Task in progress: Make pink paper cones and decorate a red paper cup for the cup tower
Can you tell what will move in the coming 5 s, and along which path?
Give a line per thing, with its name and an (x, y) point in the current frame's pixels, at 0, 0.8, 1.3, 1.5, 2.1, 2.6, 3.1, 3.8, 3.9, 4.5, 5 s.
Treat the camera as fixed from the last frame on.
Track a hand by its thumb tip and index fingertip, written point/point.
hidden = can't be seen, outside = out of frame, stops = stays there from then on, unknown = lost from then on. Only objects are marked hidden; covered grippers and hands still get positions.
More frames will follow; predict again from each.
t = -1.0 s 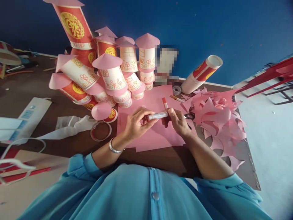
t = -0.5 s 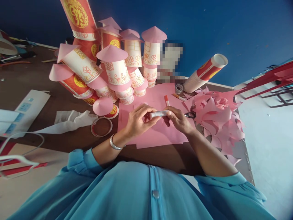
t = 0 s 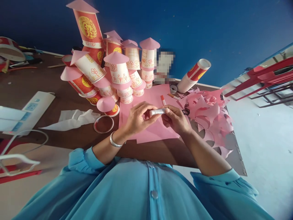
white glue stick: (157, 112) (169, 110) (155, 112) (155, 112) (157, 110) (162, 107) (157, 109) stops
left hand: (160, 114)/(156, 112) (147, 125)/(151, 123) stops
right hand: (166, 108)/(163, 115) (168, 109)/(169, 109) (152, 113)/(153, 113) (151, 113)/(153, 113) (153, 110)/(155, 111) (158, 107)/(159, 107) (154, 111)/(155, 111) stops

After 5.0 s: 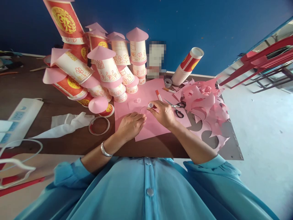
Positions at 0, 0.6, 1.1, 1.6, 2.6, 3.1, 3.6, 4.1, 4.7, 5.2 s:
white glue stick: (151, 106) (170, 93) (151, 108) (151, 108) (146, 110) (150, 113) (150, 113) (152, 114) (174, 99) (168, 105)
left hand: (144, 121)/(146, 119) (143, 120)/(146, 118) (154, 111)/(151, 105) (153, 110)/(147, 111) (150, 108)/(144, 112) (148, 112)/(146, 114) (153, 114)/(146, 117) (155, 116)/(148, 118) (149, 114)/(145, 109) (141, 114)/(142, 108)
right hand: (149, 107)/(149, 107) (169, 95)/(170, 91) (158, 106)/(154, 109) (156, 112)/(155, 105) (169, 105)/(165, 102) (162, 106)/(159, 109) (161, 111)/(154, 117) (160, 116)/(157, 116) (174, 106)/(178, 103) (171, 108)/(174, 107)

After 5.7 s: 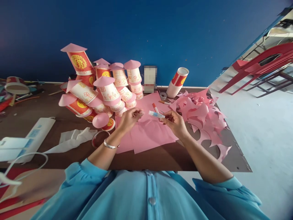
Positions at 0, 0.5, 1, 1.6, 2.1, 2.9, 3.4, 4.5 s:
white glue stick: (157, 115) (153, 118) (159, 113) (167, 110) stops
left hand: (143, 113)/(143, 113) (145, 114)/(145, 114) (144, 119)/(143, 111) (143, 130)/(142, 116) (144, 130)/(144, 121) (144, 117)/(141, 121) (144, 120)/(141, 124) (148, 123)/(145, 127)
right hand: (160, 118)/(162, 117) (159, 121)/(159, 120) (163, 117)/(164, 115) (151, 127)/(151, 117) (150, 128)/(150, 117) (151, 121)/(154, 123) (151, 120)/(156, 125) (151, 122)/(155, 119)

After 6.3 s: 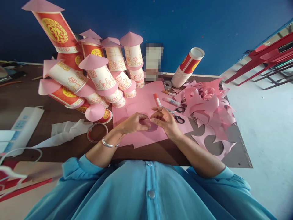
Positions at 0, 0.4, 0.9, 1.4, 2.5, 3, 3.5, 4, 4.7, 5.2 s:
pink paper piece for a cone: (150, 123) (149, 121) (150, 119) stops
left hand: (151, 129)/(148, 127) (151, 126)/(151, 121) (149, 120)/(151, 119) (149, 119)/(149, 119) (146, 118)/(147, 119) (145, 117)/(145, 119) (147, 117)/(149, 117) (146, 116)/(148, 117) (145, 116)/(145, 118) (145, 116)/(144, 118)
right hand: (150, 119)/(152, 110) (155, 113)/(155, 109) (154, 117)/(155, 108) (151, 122)/(152, 110) (156, 117)/(156, 107) (162, 110)/(154, 111) (156, 116)/(158, 121) (157, 114)/(156, 120) (156, 114)/(157, 122) (152, 120)/(154, 122)

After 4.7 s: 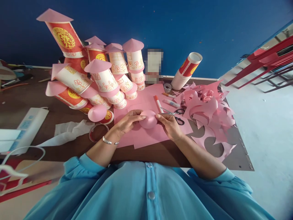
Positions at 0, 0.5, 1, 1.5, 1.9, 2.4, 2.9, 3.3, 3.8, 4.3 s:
right hand: (157, 115)/(157, 122) (153, 121)/(154, 123) (152, 119)/(152, 124) (151, 120)/(154, 123) (152, 119)/(155, 123) (160, 112)/(152, 120) (148, 127)/(156, 128) (150, 123)/(153, 126) (152, 119)/(154, 123) (153, 118)/(155, 123)

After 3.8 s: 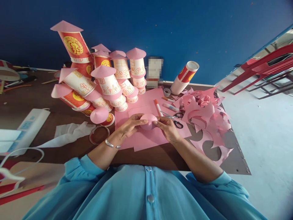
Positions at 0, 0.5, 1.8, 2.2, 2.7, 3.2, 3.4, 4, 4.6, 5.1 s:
pink paper piece for a cone: (148, 122) (148, 122) (141, 115) (141, 114) (141, 115) (141, 116) (141, 118) stops
black-handled scissors: (175, 119) (175, 119) (173, 117) (173, 117) (175, 119) (172, 124) (161, 125) (159, 125) stops
left hand: (149, 121)/(150, 121) (146, 118)/(145, 120) (136, 109)/(134, 110) (136, 109)/(133, 112) (136, 110)/(133, 113) (136, 111)/(133, 115) (137, 113)/(135, 114) (139, 114)/(135, 116) stops
right hand: (153, 122)/(154, 126) (153, 121)/(155, 126) (179, 119)/(171, 115) (182, 123)/(174, 116) (183, 122)/(175, 117) (167, 129)/(164, 117) (158, 131)/(154, 122) (158, 133)/(152, 127) stops

